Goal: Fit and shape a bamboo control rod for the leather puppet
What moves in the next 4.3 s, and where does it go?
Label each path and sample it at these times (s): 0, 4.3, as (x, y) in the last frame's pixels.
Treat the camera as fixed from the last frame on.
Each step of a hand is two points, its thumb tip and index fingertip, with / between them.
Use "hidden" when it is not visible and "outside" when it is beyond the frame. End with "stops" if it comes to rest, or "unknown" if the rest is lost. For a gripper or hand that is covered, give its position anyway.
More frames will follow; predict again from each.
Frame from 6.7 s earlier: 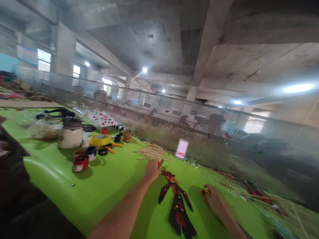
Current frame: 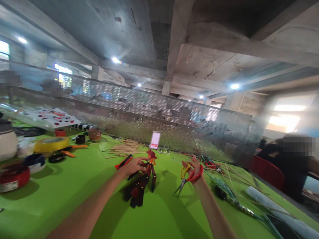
dark red leather puppet: (142, 179) (143, 197)
red and yellow scissors: (186, 178) (180, 174)
right hand: (194, 155)/(191, 156) (175, 165)/(178, 167)

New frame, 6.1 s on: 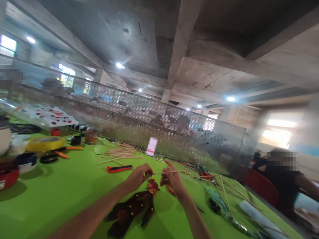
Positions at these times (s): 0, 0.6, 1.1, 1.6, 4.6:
thin bamboo rod: (168, 173) (154, 164) (160, 170) (158, 171) (154, 180)
left hand: (153, 172)/(152, 170) (144, 162)/(141, 162) (157, 167)/(154, 169) (150, 170)/(148, 171) (147, 167)/(145, 167)
right hand: (164, 168)/(161, 169) (169, 167)/(165, 165) (165, 170)/(165, 176) (167, 168)/(168, 176) (152, 178)/(153, 184)

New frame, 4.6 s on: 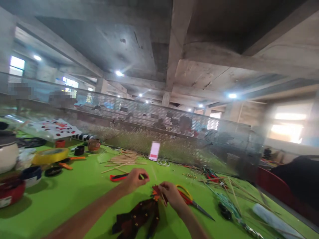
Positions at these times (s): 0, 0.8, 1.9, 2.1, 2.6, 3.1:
thin bamboo rod: (159, 187) (151, 186) (153, 189) (153, 191) (152, 192) (155, 190)
left hand: (150, 174)/(148, 173) (156, 184)/(154, 188) (152, 191)/(151, 194) (150, 191)/(151, 194) (152, 193)/(149, 193) (153, 194)/(152, 191)
right hand: (156, 184)/(158, 190) (152, 187)/(153, 187) (157, 183)/(160, 189) (155, 191)/(157, 193) stops

